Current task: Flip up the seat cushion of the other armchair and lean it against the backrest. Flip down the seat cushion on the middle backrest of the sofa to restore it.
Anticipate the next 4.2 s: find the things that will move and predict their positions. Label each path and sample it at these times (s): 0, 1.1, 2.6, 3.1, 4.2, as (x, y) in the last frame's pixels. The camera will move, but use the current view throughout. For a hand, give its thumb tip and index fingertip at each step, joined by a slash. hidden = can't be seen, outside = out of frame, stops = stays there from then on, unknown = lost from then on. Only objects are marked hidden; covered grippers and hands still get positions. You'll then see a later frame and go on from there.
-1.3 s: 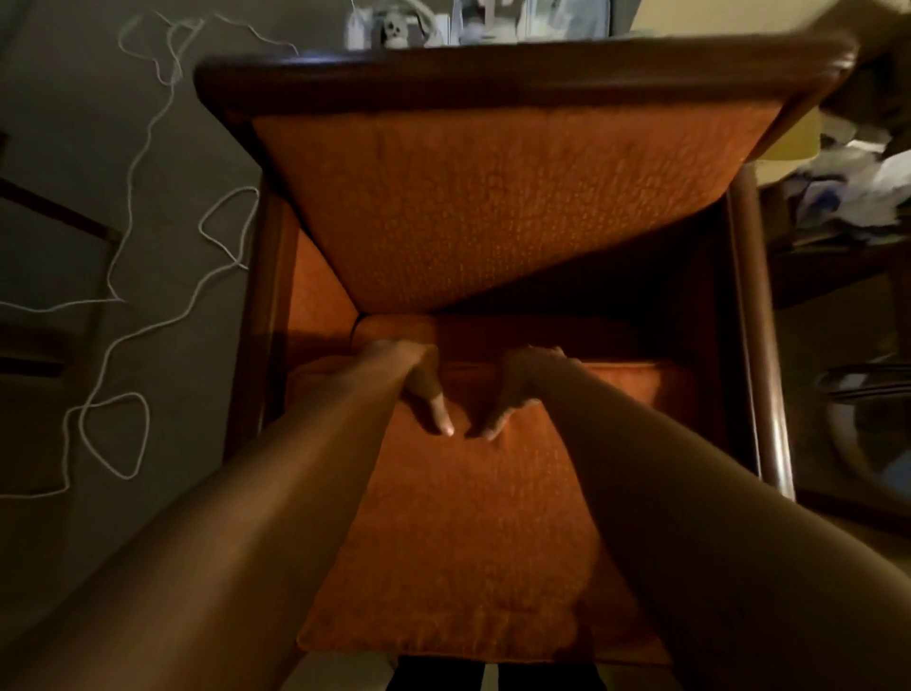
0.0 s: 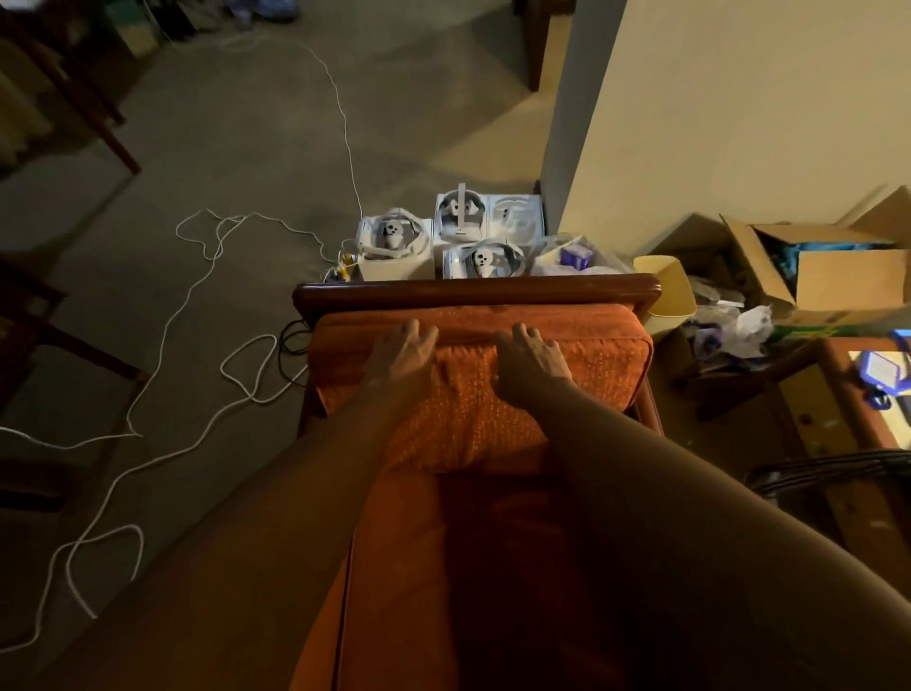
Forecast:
orange seat cushion: (480, 388) (711, 539) hidden hidden hidden
left hand: (450, 363)/(435, 335) outside unknown
right hand: (497, 375)/(497, 338) outside unknown

